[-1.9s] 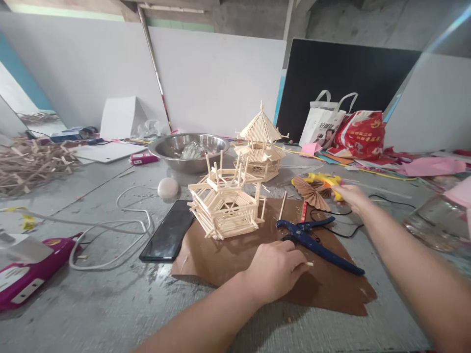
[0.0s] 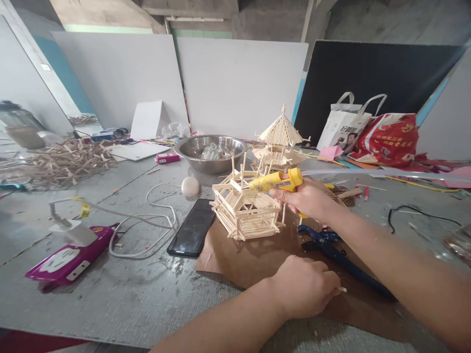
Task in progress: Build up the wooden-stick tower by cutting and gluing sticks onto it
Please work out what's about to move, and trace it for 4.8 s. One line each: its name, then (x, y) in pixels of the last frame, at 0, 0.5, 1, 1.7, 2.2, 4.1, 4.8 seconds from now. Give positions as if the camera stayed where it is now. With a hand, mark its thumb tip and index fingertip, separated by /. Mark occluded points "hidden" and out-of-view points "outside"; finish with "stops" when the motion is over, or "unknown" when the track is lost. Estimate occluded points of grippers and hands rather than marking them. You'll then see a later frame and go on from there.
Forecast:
yellow hot glue gun: (280, 181) (280, 182) (283, 182) (289, 183) (296, 183) hidden (346, 186)
short wooden stick: (342, 289) (342, 289) (342, 288) (341, 289) (341, 289) (341, 288) (338, 272)
left hand: (342, 296)/(329, 290) (342, 295)/(329, 291) (341, 295)/(330, 289) (340, 295)/(329, 289) (339, 293)/(329, 289) (340, 293)/(327, 289) (335, 279)/(326, 278)
right hand: (270, 192)/(271, 194) (272, 193)/(268, 193) (273, 195)/(273, 196) (281, 195)/(286, 200) (287, 194)/(293, 201) unknown

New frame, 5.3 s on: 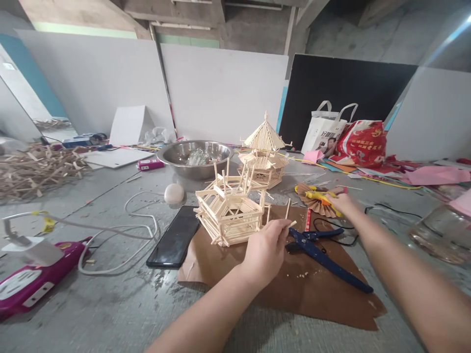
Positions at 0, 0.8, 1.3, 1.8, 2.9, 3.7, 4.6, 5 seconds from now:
short wooden stick: (291, 225) (285, 218) (260, 194) (235, 195) stops
left hand: (285, 230)/(292, 227) (278, 223)/(279, 209) (221, 209)/(216, 193) (227, 203)/(224, 194) (224, 194)/(225, 194) stops
right hand: (321, 194)/(327, 201) (290, 219)/(287, 219) (267, 196)/(266, 197) (246, 196)/(247, 196) stops

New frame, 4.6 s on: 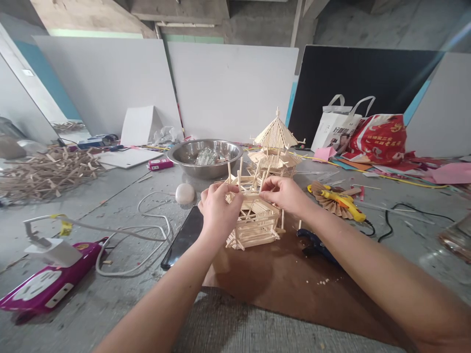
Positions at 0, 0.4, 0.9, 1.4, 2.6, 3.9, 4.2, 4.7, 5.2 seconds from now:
unfinished hexagonal wooden-stick tower section: (250, 212) (250, 212) (250, 212) (250, 212) (253, 210) (276, 215) stops
left hand: (238, 195)/(240, 194) (238, 195)/(239, 194) (227, 189)/(229, 189) (264, 271)/(256, 274) (267, 277)/(260, 260) (236, 224)/(231, 230) (239, 224)/(233, 228) (243, 222)/(236, 224) (240, 220)/(237, 223)
right hand: (261, 195)/(262, 195) (261, 195)/(262, 194) (274, 182)/(271, 182) (275, 181)/(274, 184) (279, 185)/(276, 191) (313, 215)/(308, 208) stops

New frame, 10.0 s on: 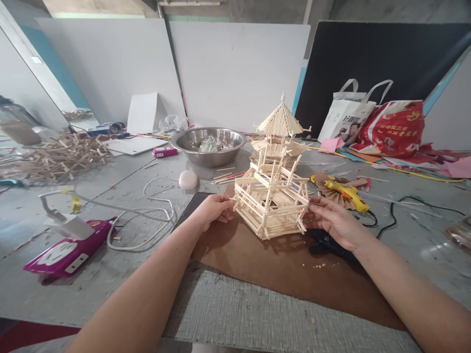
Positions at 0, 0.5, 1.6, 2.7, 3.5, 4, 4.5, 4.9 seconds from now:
left hand: (241, 202)/(234, 206) (226, 205)/(225, 206) (227, 208)/(228, 210) (236, 221)/(240, 226) (251, 226)/(249, 225) (248, 228)/(249, 223) (244, 219)/(241, 226) (237, 215)/(236, 218)
right hand: (310, 206)/(307, 202) (310, 207)/(308, 202) (305, 214)/(299, 207) (300, 217)/(302, 219) (282, 239)/(283, 226) (278, 243)/(281, 240) (281, 244)/(283, 243) (282, 242)/(277, 233)

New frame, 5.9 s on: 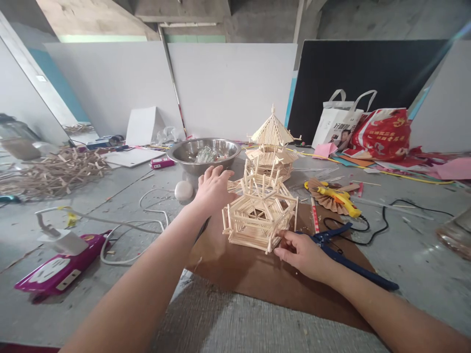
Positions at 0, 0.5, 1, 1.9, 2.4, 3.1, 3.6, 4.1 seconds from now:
left hand: (235, 194)/(233, 174) (237, 188)/(238, 184) (239, 185)/(243, 183) (239, 185)/(241, 180) (240, 180)/(241, 180) (235, 181)/(238, 182) (234, 181)/(237, 182) (230, 178)/(233, 180)

